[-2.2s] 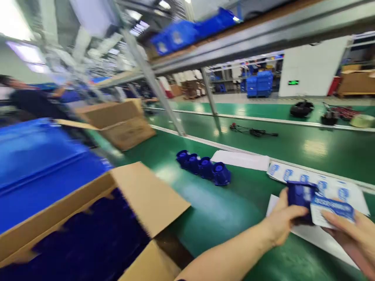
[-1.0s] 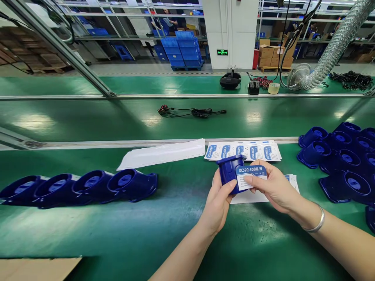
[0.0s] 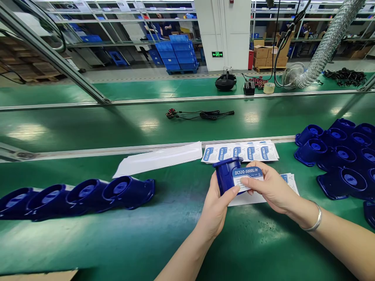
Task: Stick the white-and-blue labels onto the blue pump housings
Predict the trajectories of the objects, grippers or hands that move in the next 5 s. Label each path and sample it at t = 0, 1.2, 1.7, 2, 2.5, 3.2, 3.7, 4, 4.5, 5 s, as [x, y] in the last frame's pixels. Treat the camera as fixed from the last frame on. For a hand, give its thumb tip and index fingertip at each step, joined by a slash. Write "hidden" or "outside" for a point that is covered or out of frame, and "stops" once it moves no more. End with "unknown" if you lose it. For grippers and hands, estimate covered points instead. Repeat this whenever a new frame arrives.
white-and-blue label: [247, 178] hidden hidden hidden [243, 179] [240, 176] [238, 175] [240, 178] [243, 183] [242, 184]
left hand: [238, 183]/[231, 168] [239, 207]/[225, 175] unknown

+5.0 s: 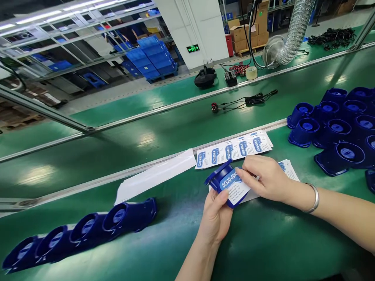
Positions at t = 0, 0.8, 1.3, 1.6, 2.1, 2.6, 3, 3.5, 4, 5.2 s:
blue pump housing: [227, 184] [225, 190] [223, 193] [232, 197] [239, 208] [243, 200] [241, 193] [242, 191] [244, 190] [245, 189]
white-and-blue label: [234, 187] [232, 194] [231, 199] [229, 204] [238, 216] [241, 209] [238, 200] [239, 196] [242, 198] [243, 193]
left hand: [228, 188]/[226, 170] [224, 198]/[225, 179] [219, 207]/[221, 179] [219, 186]/[244, 184] [230, 187]/[252, 199] [237, 190]/[247, 185] [251, 197]/[247, 186] [236, 182]/[239, 181] [242, 188]/[244, 180] [232, 182]/[237, 173]
right hand: [239, 173]/[252, 183] [237, 178]/[249, 189] [236, 171]/[234, 170] [242, 163]/[229, 157] [249, 197]/[228, 182] [236, 187]/[230, 157] [232, 188]/[237, 148] [241, 174]/[238, 145] [239, 174]/[242, 144] [250, 175]/[243, 147]

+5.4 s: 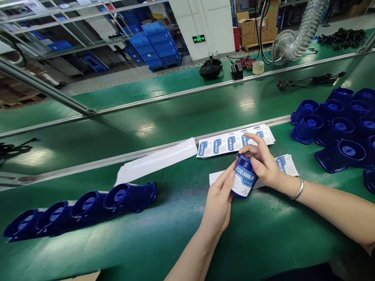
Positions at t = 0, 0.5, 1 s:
white-and-blue label: [243, 180] [241, 174] [236, 174]
left hand: [235, 172]/[237, 161] [255, 188]/[235, 160] [246, 178]/[234, 162]
right hand: [249, 161]/[246, 136] [244, 149]/[246, 138] [244, 156]/[243, 144]

